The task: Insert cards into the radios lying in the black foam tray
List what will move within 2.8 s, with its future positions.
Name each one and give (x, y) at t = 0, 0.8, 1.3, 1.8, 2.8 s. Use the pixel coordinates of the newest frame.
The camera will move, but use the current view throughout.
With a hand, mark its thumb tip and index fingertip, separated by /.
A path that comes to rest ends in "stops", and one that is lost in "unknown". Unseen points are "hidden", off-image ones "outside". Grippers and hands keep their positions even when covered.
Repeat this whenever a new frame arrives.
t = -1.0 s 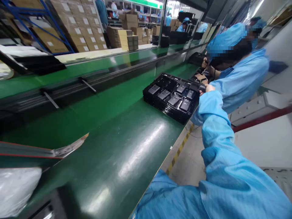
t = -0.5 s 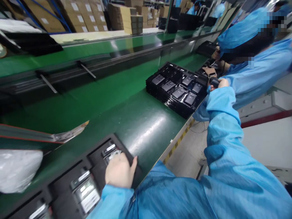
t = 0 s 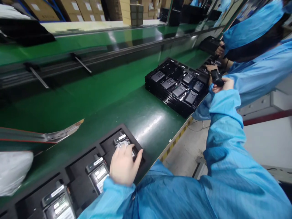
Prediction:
black radio with orange buttons: (217, 78) (94, 164) (103, 166) (91, 178) (62, 207)
bunch of thin white rectangular frames: hidden (61, 181) (68, 182) (58, 185) (68, 178)
left hand: (140, 151)/(134, 147) (98, 170)/(94, 162) (103, 175)/(95, 164) (78, 179)/(92, 166) (29, 210)/(62, 192)
right hand: (227, 77)/(218, 78) (106, 167)/(98, 158) (111, 160)/(100, 161) (95, 178)/(94, 162) outside/(75, 199)

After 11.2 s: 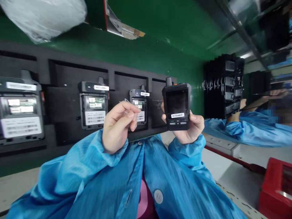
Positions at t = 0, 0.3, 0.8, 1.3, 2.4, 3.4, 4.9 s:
open-backed black radio: (177, 106) (179, 106) (171, 106) (164, 107) stops
bunch of thin white rectangular frames: (127, 103) (130, 103) (130, 103) (138, 120) (153, 127) (147, 110) (148, 109)
thin white rectangular frame: hidden hidden hidden hidden (167, 125) (163, 105) (162, 106)
left hand: (136, 113)/(140, 112) (136, 112)/(139, 112) (137, 112)/(140, 112) (141, 115)/(149, 101) (158, 115)/(164, 112) (157, 120)/(160, 110) (159, 120)/(160, 110)
right hand: (189, 115)/(179, 95) (189, 112)/(176, 93) (176, 114)/(179, 94) (161, 115)/(167, 100) (172, 125)/(173, 125) (168, 100)/(167, 103) (169, 116)/(167, 108)

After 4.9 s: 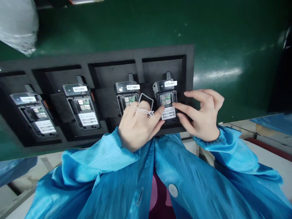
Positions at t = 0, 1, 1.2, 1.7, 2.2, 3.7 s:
bunch of thin white rectangular frames: (145, 106) (142, 111) (120, 138) (83, 149) (84, 123) (111, 111)
thin white rectangular frame: hidden hidden hidden (109, 138) (126, 108) (130, 102)
left hand: (160, 120)/(163, 106) (155, 139)/(166, 125) (125, 165)/(143, 124) (87, 160)/(102, 122) (105, 136)/(116, 126) (121, 119)/(130, 108)
right hand: (178, 114)/(174, 104) (174, 115)/(171, 99) (152, 126)/(143, 118) (114, 139)/(119, 140) (131, 107)/(133, 109) (148, 114)/(138, 109)

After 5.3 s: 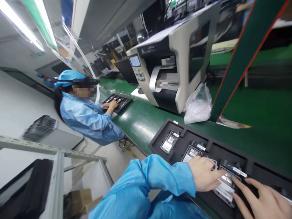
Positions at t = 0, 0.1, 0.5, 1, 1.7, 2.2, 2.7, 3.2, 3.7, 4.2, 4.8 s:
black foam tray: (214, 170) (214, 170) (214, 170) (214, 170) (214, 170) (214, 170) (214, 170) (214, 170) (214, 170) (214, 170) (209, 163)
bunch of thin white rectangular frames: (211, 163) (209, 160) (208, 162) (210, 161) (210, 160) (208, 167) (199, 159) (194, 167) (183, 165) (181, 165) (184, 169)
thin white rectangular frame: (228, 179) (225, 176) (228, 171) (229, 175) (228, 174) (228, 175) (227, 173) (224, 170) stops
thin white rectangular frame: hidden hidden hidden hidden hidden hidden hidden hidden (194, 167) (195, 175) (212, 196)
left hand: (222, 183)/(224, 169) (222, 183)/(224, 169) (221, 183)/(222, 173) (220, 180)/(224, 167) (220, 178)/(224, 167) (216, 184)/(222, 175) (207, 179)/(207, 184) (182, 165)/(175, 178) (181, 152)/(189, 167) (183, 149)/(194, 156) (189, 177)/(191, 176)

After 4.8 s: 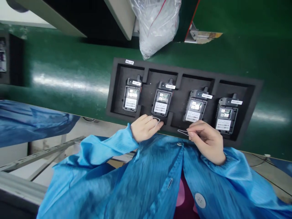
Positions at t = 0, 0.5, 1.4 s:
black foam tray: (179, 103) (198, 105) (198, 105)
bunch of thin white rectangular frames: (156, 120) (170, 121) (168, 103)
thin white rectangular frame: (183, 132) (197, 116) (184, 103)
left hand: (161, 125)/(163, 123) (182, 137)/(180, 130) (178, 118)/(182, 108)
right hand: (190, 133)/(189, 132) (205, 115)/(205, 116) (191, 101)/(189, 101)

